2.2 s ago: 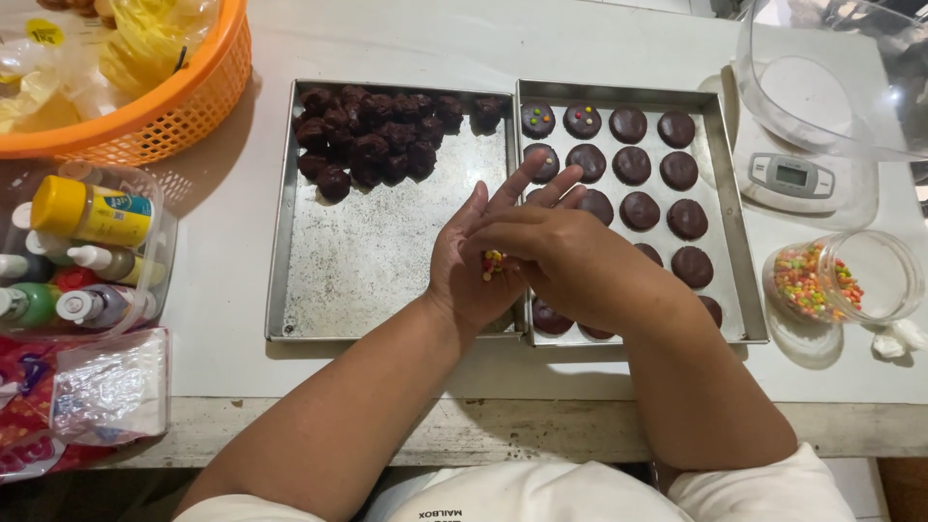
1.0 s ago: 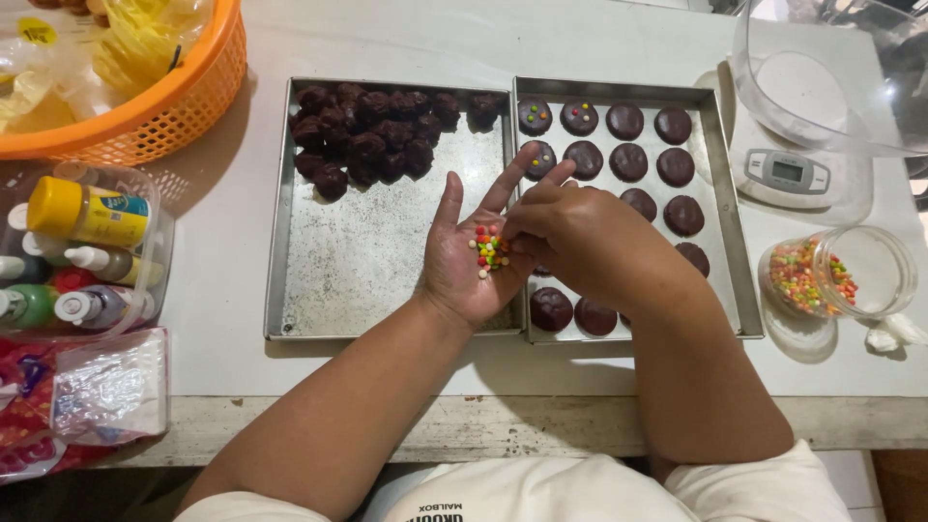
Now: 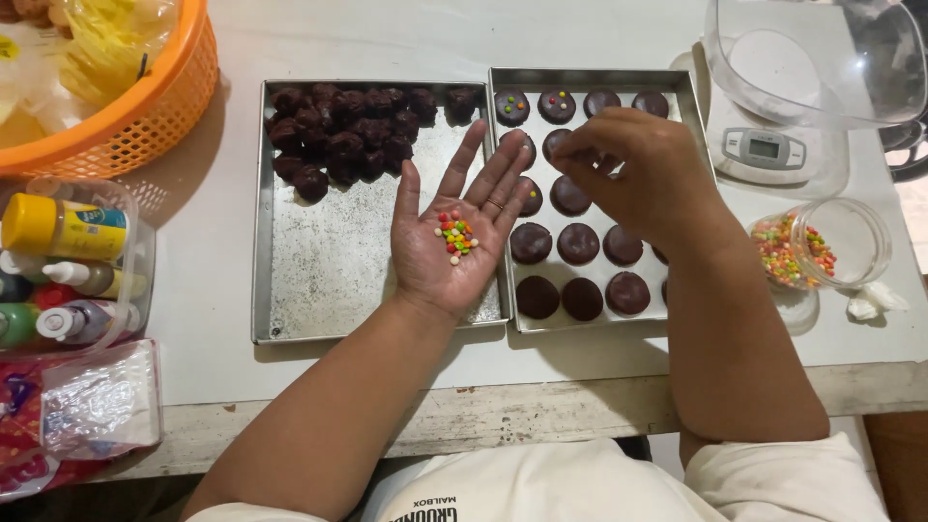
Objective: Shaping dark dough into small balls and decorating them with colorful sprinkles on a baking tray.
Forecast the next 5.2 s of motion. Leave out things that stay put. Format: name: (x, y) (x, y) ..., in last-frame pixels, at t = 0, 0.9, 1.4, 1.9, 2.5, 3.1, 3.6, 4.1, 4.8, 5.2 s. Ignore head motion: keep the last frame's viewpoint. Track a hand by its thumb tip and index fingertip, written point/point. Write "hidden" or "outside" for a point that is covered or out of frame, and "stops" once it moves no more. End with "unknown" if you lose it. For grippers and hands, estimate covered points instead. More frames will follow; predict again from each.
handful of colorful sprinkles: (455, 235) (454, 232) (454, 232) (455, 234) (473, 245) (472, 247) (460, 241) stops
left hand: (408, 157)/(482, 127) (409, 154)/(481, 127) (408, 154)/(482, 128) (411, 157)/(484, 132) (433, 164)/(512, 142) (434, 166)/(515, 146) (415, 160)/(488, 133) (416, 159)/(489, 135) stops
right hand: (557, 164)/(553, 157) (540, 189)/(544, 207) (558, 204)/(530, 205) (558, 190)/(535, 184) (505, 233)/(488, 231) (498, 238)/(492, 235) (556, 211)/(555, 209) (537, 227)/(533, 233) (558, 235)/(528, 235) (560, 246)/(531, 241)

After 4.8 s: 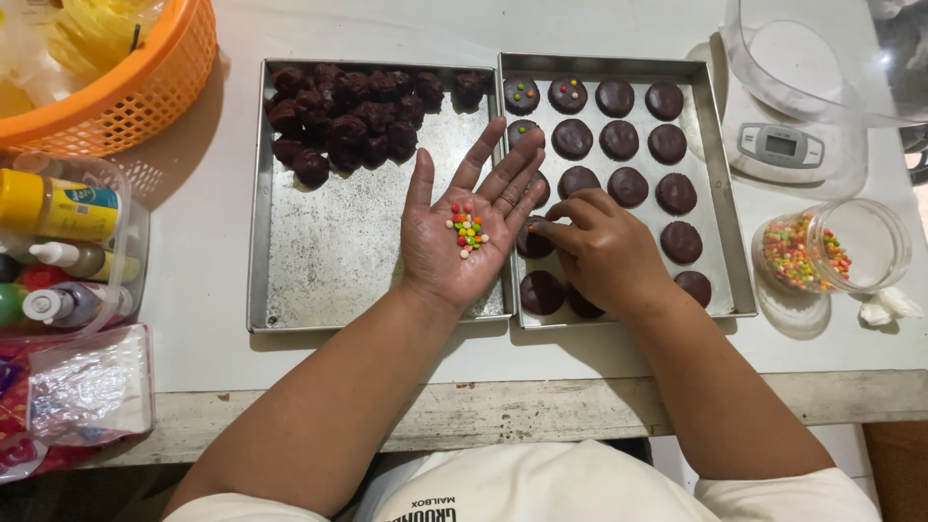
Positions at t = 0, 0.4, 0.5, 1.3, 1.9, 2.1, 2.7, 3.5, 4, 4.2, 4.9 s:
left hand: (426, 146)/(502, 122) (430, 147)/(507, 125) (431, 148)/(508, 126) (450, 150)/(528, 137) (445, 148)/(525, 133) (435, 147)/(510, 127) (426, 144)/(500, 123) (431, 145)/(504, 124) (431, 146)/(505, 125) (432, 145)/(505, 126) (439, 146)/(520, 126)
right hand: (567, 229)/(537, 228) (569, 240)/(539, 235) (569, 238)/(538, 233) (512, 234)/(494, 229) (525, 224)/(526, 212) (567, 206)/(564, 205) (553, 225)/(558, 229) (562, 230)/(551, 229) (576, 240)/(550, 233) (574, 238)/(548, 236) (532, 238)/(527, 229)

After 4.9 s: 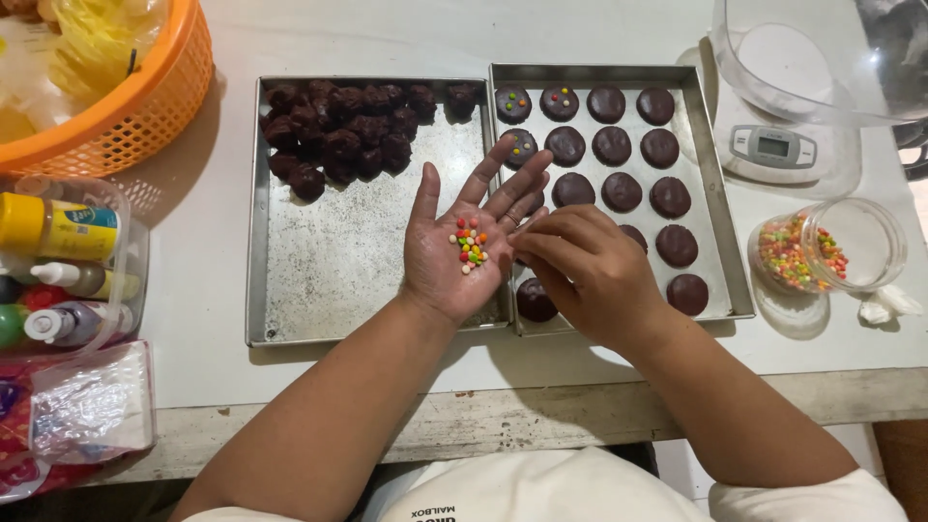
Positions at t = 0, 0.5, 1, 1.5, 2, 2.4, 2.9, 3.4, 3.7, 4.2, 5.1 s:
handful of colorful sprinkles: (470, 244) (474, 249) (463, 240) (464, 242) (464, 241) (464, 241) (465, 245) (456, 238) (456, 236) (483, 259) (499, 272)
left hand: (430, 161)/(510, 138) (439, 163)/(524, 147) (419, 158)/(498, 133) (421, 160)/(497, 134) (421, 158)/(499, 134) (423, 159)/(499, 135) (425, 163)/(500, 138) (406, 159)/(485, 130) (403, 157)/(482, 126) (447, 174)/(528, 154) (475, 185)/(555, 177)
right hand: (524, 249)/(519, 241) (498, 241)/(491, 233) (551, 211)/(550, 207) (542, 245)/(539, 243) (542, 245)/(537, 247) (559, 256)/(537, 249) (553, 258)/(536, 254) (657, 192)/(651, 176) (638, 188)/(636, 172) (524, 252)/(519, 243) (525, 264)/(512, 262)

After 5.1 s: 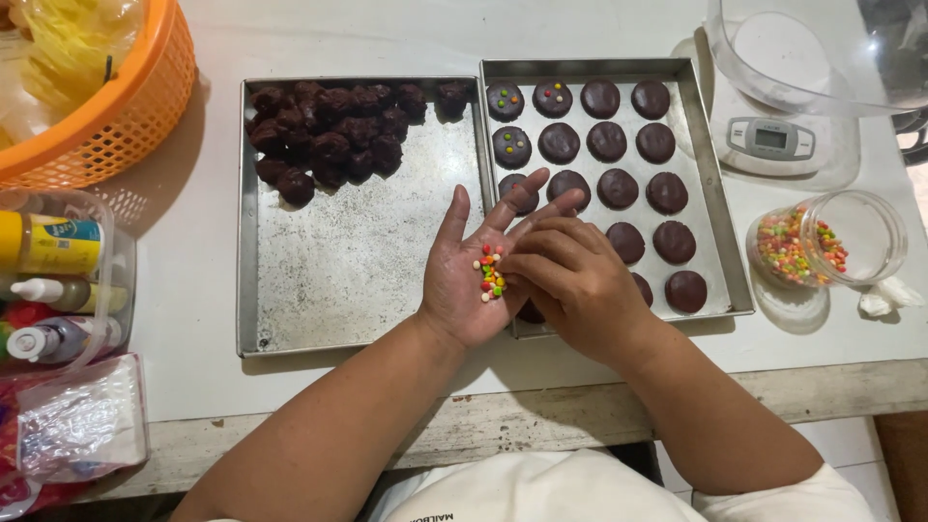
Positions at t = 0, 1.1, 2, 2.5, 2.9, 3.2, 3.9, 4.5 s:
handful of colorful sprinkles: (490, 273) (485, 268) (450, 248) stops
left hand: (463, 185)/(545, 175) (449, 180)/(537, 164) (396, 163)/(478, 133) (395, 163)/(474, 134) (398, 163)/(477, 135) (402, 164)/(480, 135) (405, 164)/(480, 136) (404, 159)/(491, 132)
right hand: (516, 263)/(503, 262) (520, 254)/(512, 248) (571, 164)/(578, 165) (568, 125)/(576, 127) (567, 120)/(577, 128) (572, 122)/(572, 135) (585, 140)/(563, 136) (542, 187)/(537, 170)

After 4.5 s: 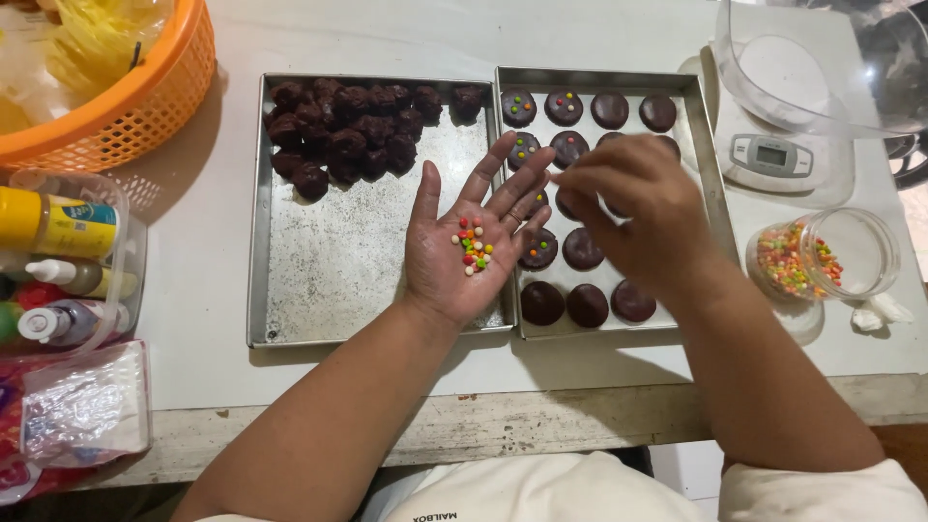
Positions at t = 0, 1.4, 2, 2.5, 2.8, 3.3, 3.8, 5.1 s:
left hand: (429, 158)/(512, 135) (452, 168)/(538, 152) (408, 161)/(485, 133) (415, 161)/(491, 135) (420, 160)/(495, 138) (420, 159)/(497, 136) (419, 160)/(494, 138) (430, 159)/(511, 137)
right hand: (561, 191)/(557, 174) (511, 237)/(497, 238) (613, 131)/(613, 128) (590, 145)/(593, 142) (586, 142)/(594, 144) (610, 144)/(589, 141) (605, 152)/(580, 149) (492, 261)/(485, 252)

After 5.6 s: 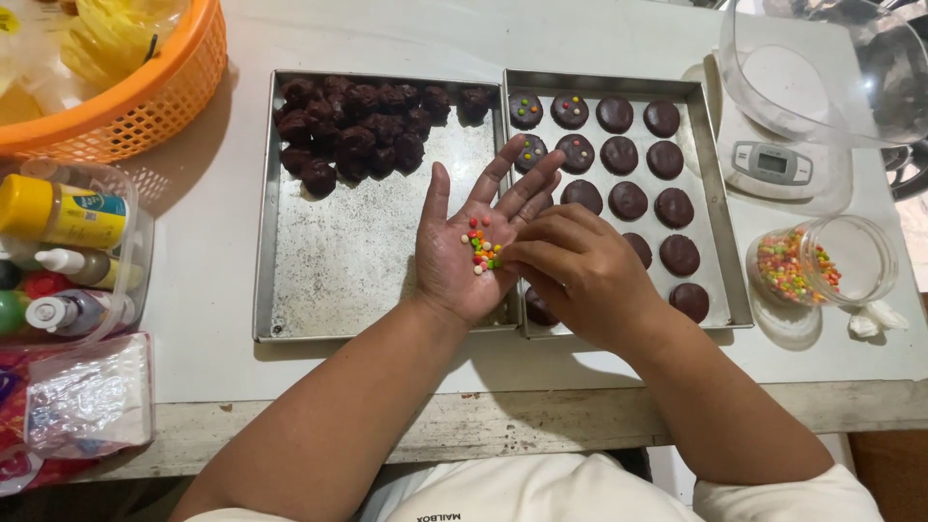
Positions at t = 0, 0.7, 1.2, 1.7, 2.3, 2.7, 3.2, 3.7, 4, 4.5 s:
handful of colorful sprinkles: (481, 246) (479, 244) (482, 245) (483, 246) (481, 248) (480, 247) (490, 256) (515, 277) (523, 289) (525, 292)
left hand: (437, 161)/(520, 138) (436, 159)/(515, 139) (440, 160)/(518, 140) (441, 162)/(519, 141) (439, 163)/(517, 143) (434, 162)/(510, 141) (449, 169)/(528, 147) (493, 186)/(578, 184) (517, 193)/(598, 201) (500, 193)/(591, 197)
right hand: (510, 259)/(504, 253) (581, 161)/(584, 154) (586, 143)/(590, 147) (588, 145)/(587, 158) (598, 157)/(575, 154) (679, 104)/(671, 93) (620, 205)/(612, 192) (559, 267)/(549, 253) (560, 267)/(542, 254) (553, 263)/(548, 250)

